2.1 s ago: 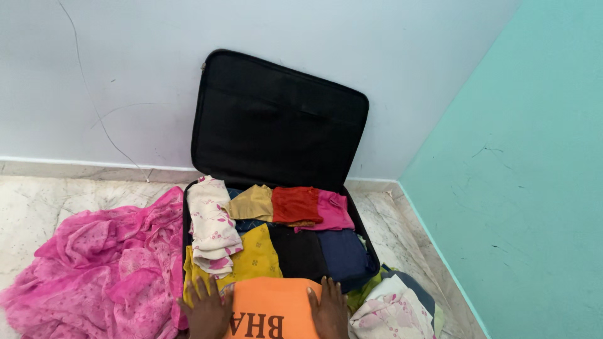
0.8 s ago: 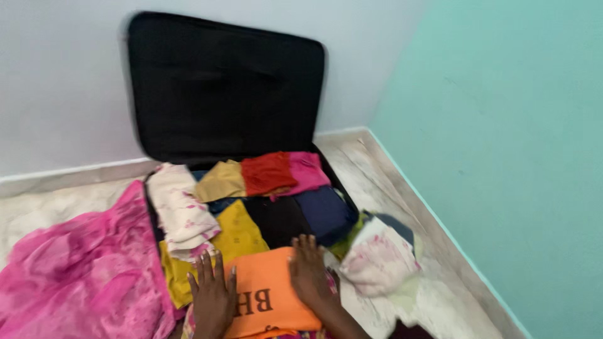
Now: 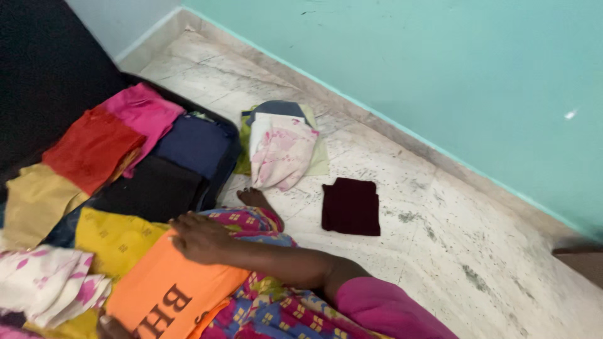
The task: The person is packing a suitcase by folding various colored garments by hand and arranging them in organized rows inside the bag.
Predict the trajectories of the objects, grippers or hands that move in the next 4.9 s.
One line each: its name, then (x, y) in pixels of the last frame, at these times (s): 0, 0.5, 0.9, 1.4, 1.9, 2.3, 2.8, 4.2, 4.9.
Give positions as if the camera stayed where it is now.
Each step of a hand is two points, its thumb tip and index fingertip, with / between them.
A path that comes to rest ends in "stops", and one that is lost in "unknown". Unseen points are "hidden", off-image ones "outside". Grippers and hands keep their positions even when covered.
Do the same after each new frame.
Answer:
orange shirt with dark lettering: (175, 287) (189, 267) (189, 268) (200, 269) (140, 245) (183, 266) (192, 261) (201, 265) (199, 259)
left hand: (126, 308)/(126, 307) (174, 277)/(153, 262) (173, 273)/(148, 262) (134, 287)/(132, 283) (90, 295)/(77, 291) outside/(171, 329) (192, 278)/(172, 262) (151, 285)/(126, 277) (185, 271)/(165, 258)
right hand: (173, 240)/(174, 219) (184, 284)/(165, 254) (180, 261)/(169, 241) (199, 231)/(205, 208) (176, 210)/(171, 190) (248, 246)/(216, 256) (190, 275)/(172, 253) (192, 232)/(187, 206) (188, 266)/(175, 246)

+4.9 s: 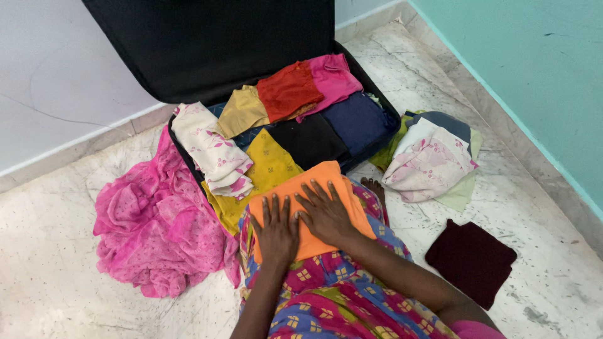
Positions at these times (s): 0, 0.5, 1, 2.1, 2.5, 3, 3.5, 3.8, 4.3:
left hand: (296, 216)/(285, 198) (268, 212)/(253, 199) (308, 219)/(297, 199) (298, 218)/(289, 196) (288, 211)/(273, 193) (308, 217)/(298, 196) (274, 207)/(259, 191) (269, 212)/(248, 195) (289, 213)/(276, 195)
right hand: (300, 213)/(297, 193) (326, 180)/(329, 164) (308, 212)/(303, 191) (313, 213)/(320, 185) (307, 200)/(310, 176) (307, 203)/(305, 180) (317, 184)/(319, 165) (331, 185)/(339, 165) (309, 205)/(306, 186)

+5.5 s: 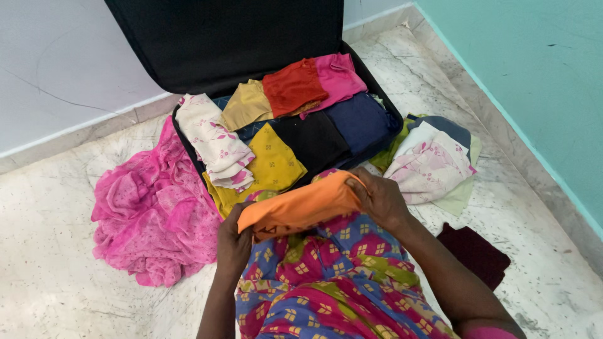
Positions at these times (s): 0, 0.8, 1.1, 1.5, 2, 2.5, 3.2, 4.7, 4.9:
orange shirt with dark lettering: (301, 206) (314, 208) stops
left hand: (251, 223)/(256, 205) (313, 219)/(300, 195) (285, 209)/(270, 191) (315, 216)/(301, 192) (269, 206)/(246, 194) (300, 209)/(286, 189) (313, 216)/(300, 196) (273, 194)/(245, 187) (277, 198)/(264, 190)
right hand: (350, 184)/(351, 175) (308, 205)/(308, 182) (332, 178)/(336, 164) (306, 207)/(307, 183) (335, 177)/(339, 166) (314, 193)/(312, 174) (309, 206)/(309, 182) (333, 180)/(342, 173) (325, 192)/(336, 166)

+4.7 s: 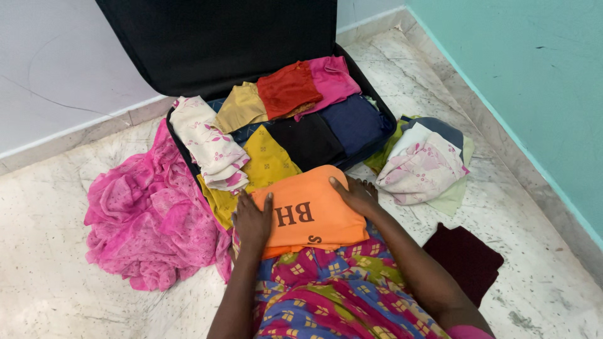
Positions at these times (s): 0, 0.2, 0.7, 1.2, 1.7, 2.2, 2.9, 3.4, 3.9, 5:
orange shirt with dark lettering: (307, 212) (306, 212) (293, 169) (287, 203) (309, 183) (377, 65) (341, 77) stops
folded maroon cloth: (464, 262) (464, 262) (464, 262) (464, 262) (464, 262) (464, 262) (464, 262) (464, 262) (464, 262) (448, 127)
left hand: (269, 196)/(241, 190) (273, 201)/(261, 192) (279, 178)/(265, 165) (289, 194)/(301, 187) (323, 172)/(314, 154) (245, 134)/(262, 130) (255, 136)/(266, 135) (325, 168)/(325, 153) (388, 183)/(387, 174) (331, 152)/(347, 149)
right hand: (329, 183)/(338, 175) (321, 194)/(332, 168) (307, 195)/(295, 172) (289, 178)/(290, 153) (333, 157)/(304, 160) (406, 42)/(382, 40) (400, 131)/(403, 140) (475, 247)/(475, 257) (457, 238)/(446, 246) (456, 160)/(464, 144)

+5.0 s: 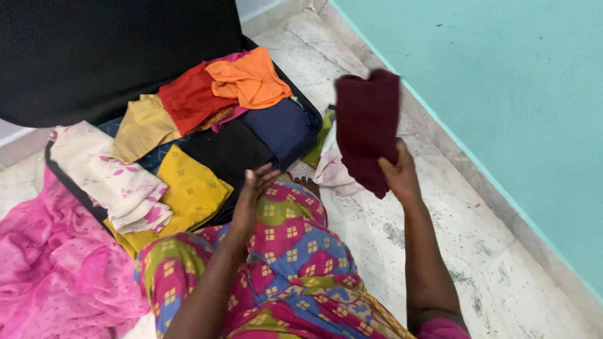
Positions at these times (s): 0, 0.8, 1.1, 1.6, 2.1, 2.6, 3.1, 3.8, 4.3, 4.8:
folded maroon cloth: (367, 130) (219, 251) (228, 252) (228, 251) (239, 251) (241, 250) (233, 247) (224, 233) (236, 224) (245, 250)
left hand: (249, 173)/(270, 164) (189, 250)/(159, 231) (241, 250)/(225, 223) (227, 238)/(205, 213) (192, 221)/(167, 208) (205, 223)/(188, 207) (235, 230)/(214, 207) (190, 221)/(171, 198) (174, 216)/(167, 205) (243, 235)/(224, 211)
right hand: (379, 161)/(384, 145) (257, 283)/(251, 272) (234, 245)/(224, 218) (238, 228)/(237, 201) (253, 197)/(262, 171) (251, 201)/(260, 177) (237, 228)/(237, 199) (252, 195)/(253, 160) (239, 291)/(205, 260) (237, 237)/(233, 207)

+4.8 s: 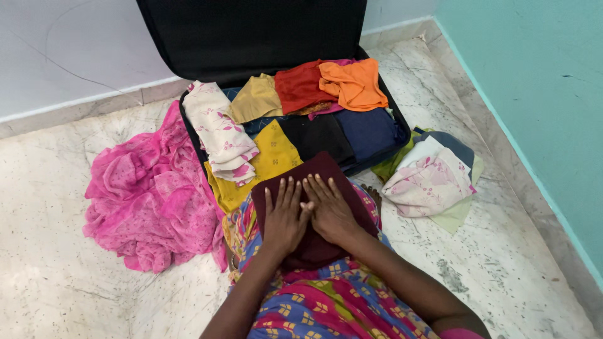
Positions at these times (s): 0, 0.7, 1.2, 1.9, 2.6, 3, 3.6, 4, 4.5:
left hand: (309, 202)/(297, 177) (315, 208)/(299, 183) (307, 196)/(289, 174) (277, 192)/(261, 173) (270, 187)/(252, 170) (305, 198)/(292, 176) (306, 190)/(288, 168) (284, 187)/(269, 165) (316, 200)/(297, 176)
right hand: (303, 203)/(305, 177) (310, 201)/(312, 178) (326, 186)/(329, 163) (342, 176)/(344, 160) (344, 172)/(349, 159) (310, 190)/(310, 171) (310, 185)/(310, 165) (334, 169)/(340, 154) (308, 194)/(307, 174)

